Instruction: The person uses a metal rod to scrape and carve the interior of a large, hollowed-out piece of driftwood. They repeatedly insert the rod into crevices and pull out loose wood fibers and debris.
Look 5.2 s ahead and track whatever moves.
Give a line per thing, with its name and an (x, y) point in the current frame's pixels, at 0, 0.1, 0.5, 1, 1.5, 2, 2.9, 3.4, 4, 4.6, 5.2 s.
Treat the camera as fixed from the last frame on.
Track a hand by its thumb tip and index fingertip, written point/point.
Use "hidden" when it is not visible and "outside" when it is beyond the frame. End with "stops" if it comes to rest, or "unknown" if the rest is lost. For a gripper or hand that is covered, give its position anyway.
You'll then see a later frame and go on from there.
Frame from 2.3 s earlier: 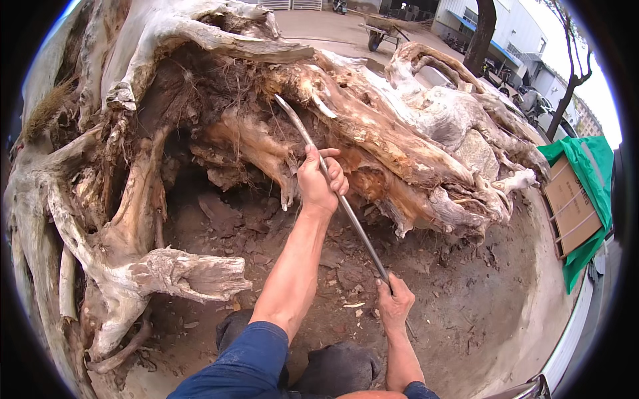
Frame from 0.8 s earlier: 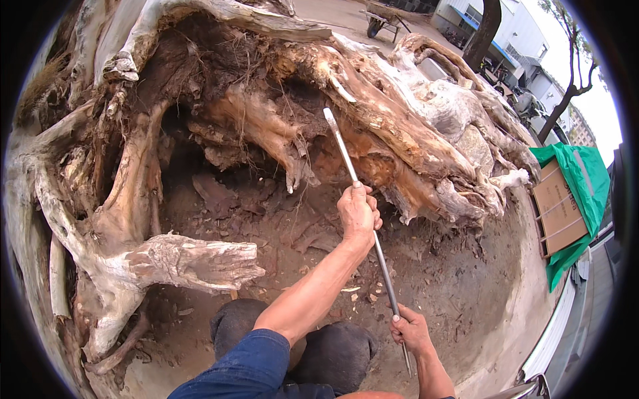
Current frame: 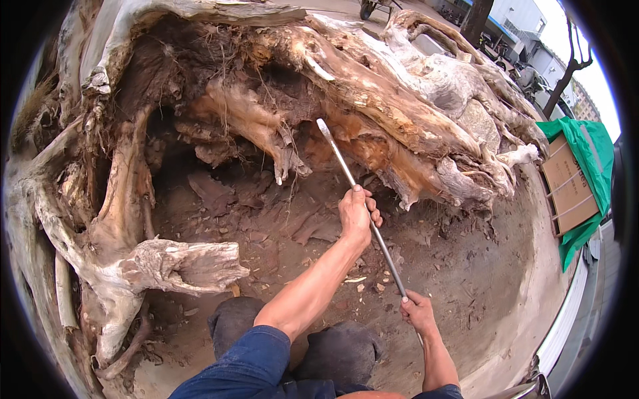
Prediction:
long metal rod with a flat tip: (374, 229) (370, 234) (355, 232) (330, 217) (360, 227) (334, 205) (375, 229) (419, 168) (380, 228) (412, 204) (417, 211)
left hand: (356, 186)/(367, 195) (353, 191)/(363, 200) (341, 185)/(352, 194) (306, 166)/(322, 176) (334, 175)/(351, 186) (286, 157)/(310, 162) (341, 173)/(365, 180) (342, 128)/(364, 126) (351, 169)/(364, 180) (359, 151)/(372, 157) (343, 163)/(358, 167)
right hand: (402, 300)/(396, 294) (396, 303)/(390, 298) (373, 296)/(367, 296) (357, 284)/(356, 279) (387, 305)/(386, 300) (390, 280)/(394, 266) (407, 313)/(414, 297) (533, 239)/(524, 201) (419, 311)/(425, 292) (471, 269)/(472, 251) (492, 259)/(492, 241)

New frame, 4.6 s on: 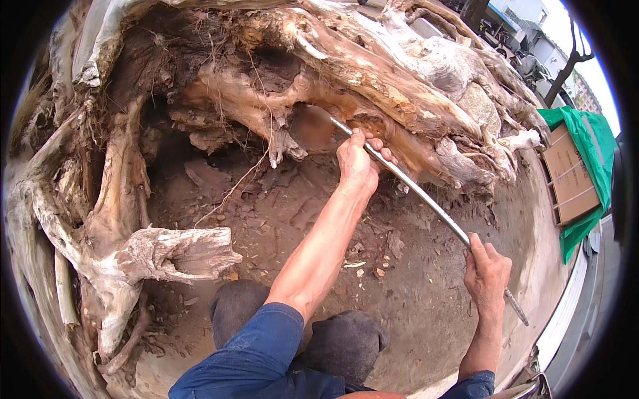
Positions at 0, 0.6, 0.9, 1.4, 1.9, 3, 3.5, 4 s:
long metal rod with a flat tip: (411, 185) (416, 192) (411, 195) (377, 205) (417, 151) (434, 171) (426, 91) (406, 76)
left hand: (355, 130)/(369, 136) (338, 142)/(354, 146) (356, 134)/(369, 142) (352, 147)/(361, 157) (355, 108)/(363, 112) (361, 122)/(373, 128) (348, 85)/(353, 84) (341, 79)/(352, 76)
right hand: (472, 254)/(474, 235) (495, 244)/(495, 225) (477, 271)/(480, 250) (425, 295)/(428, 276) (519, 219)/(512, 191) (536, 238)/(545, 218) (582, 116)/(586, 89) unknown

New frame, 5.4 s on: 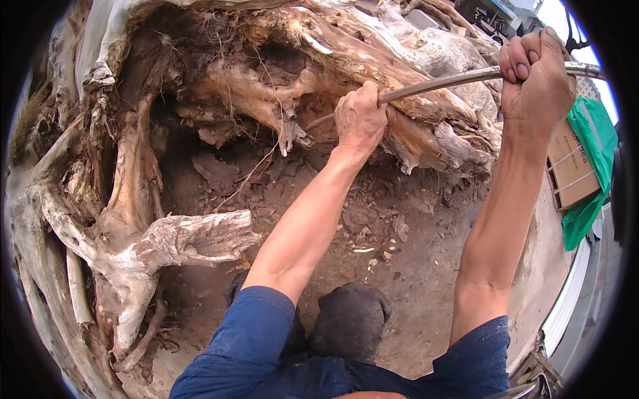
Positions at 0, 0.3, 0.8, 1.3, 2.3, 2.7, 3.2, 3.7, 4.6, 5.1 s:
long metal rod with a flat tip: (424, 87) (455, 147) (382, 209) (359, 212) (386, 227) (376, 236) (389, 245) (383, 242) (379, 229) (383, 245)
left hand: (383, 95)/(374, 94) (409, 126)/(411, 124) (361, 193)/(366, 193) (350, 203)/(358, 197) (389, 194)/(392, 200) (377, 204)/(380, 207) (392, 209)/(391, 211) (388, 209)/(386, 211) (378, 191)/(378, 200) (386, 211)/(389, 223)
right hand: (546, 32)/(542, 57) (596, 178)/(583, 187) (459, 266)/(455, 264) (415, 263)/(411, 262) (413, 299)/(408, 297) (412, 304)/(405, 301) (409, 320)/(406, 327) (388, 316)/(381, 325) (382, 306)/(375, 319) (389, 314)/(384, 323)

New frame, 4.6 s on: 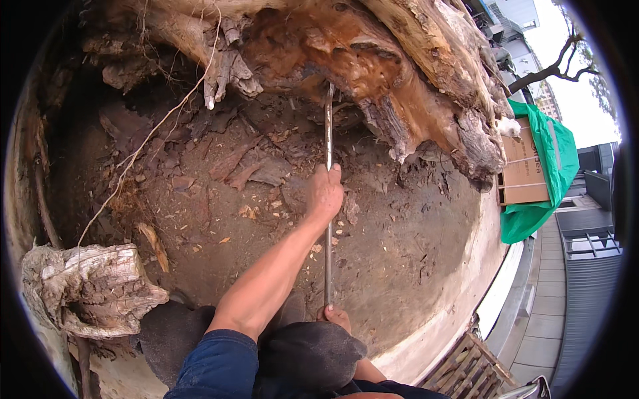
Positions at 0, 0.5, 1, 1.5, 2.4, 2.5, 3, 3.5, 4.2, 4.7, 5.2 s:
long metal rod with a flat tip: (329, 214) (334, 236) (353, 231) (348, 208) (408, 126) (397, 110) (506, 139) (530, 104) (526, 50) hidden (559, 104)
left hand: (334, 165)/(332, 177) (347, 199)/(349, 213) (365, 186)/(375, 208) (347, 152)/(368, 173) (315, 25)/(337, 31) (302, 16)/(325, 20) (397, 17)/(424, 47) outside outside outside outside/(426, 4)
right hand: (328, 305)/(320, 318) (337, 312)/(331, 322) (343, 320)/(337, 329) (354, 316)/(351, 319) (495, 309)/(495, 304) (495, 301)/(500, 292) (573, 325)/(589, 318) unknown

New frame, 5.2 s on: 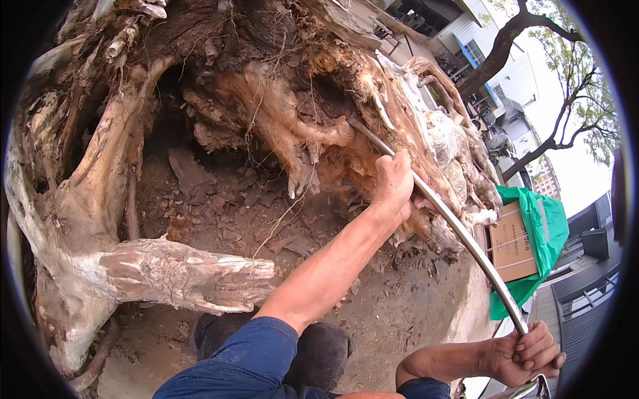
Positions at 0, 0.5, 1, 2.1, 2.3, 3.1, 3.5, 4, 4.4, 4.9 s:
long metal rod with a flat tip: (449, 216) (443, 210) (444, 168) (409, 194) (398, 218) (459, 253) (458, 244) (438, 243) (421, 246) (406, 242)
left hand: (408, 158)/(416, 167) (394, 146)/(404, 156) (385, 139)/(369, 117) (377, 147)/(365, 128) (377, 163)/(370, 141) (435, 181)/(443, 184) (438, 183)/(445, 190) (423, 196)/(430, 198) (408, 199)/(416, 196) (398, 201)/(403, 200)
right hand: (555, 371)/(548, 359) (537, 394)/(534, 384) unknown

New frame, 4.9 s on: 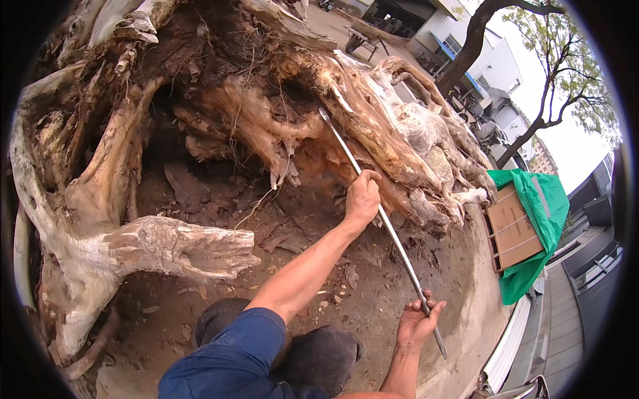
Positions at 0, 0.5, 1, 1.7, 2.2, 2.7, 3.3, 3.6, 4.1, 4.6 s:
long metal rod with a flat tip: (385, 219) (402, 218) (428, 140) (192, 187) (198, 76) (335, 161) (410, 217) (382, 210) (318, 211) (289, 210)
left hand: (372, 182)/(378, 182) (372, 167)/(378, 166) (383, 139)/(374, 119) (236, 180)/(240, 163) (144, 176)/(150, 157) (306, 189)/(325, 152) (371, 190)/(378, 186) (328, 174)/(330, 171) (291, 175)/(289, 171) (274, 186)/(273, 180)
right hand: (448, 306)/(432, 307) (459, 317)/(467, 303) (545, 133)/(532, 145) (112, 256)/(116, 247) (94, 72)/(125, 74) unknown

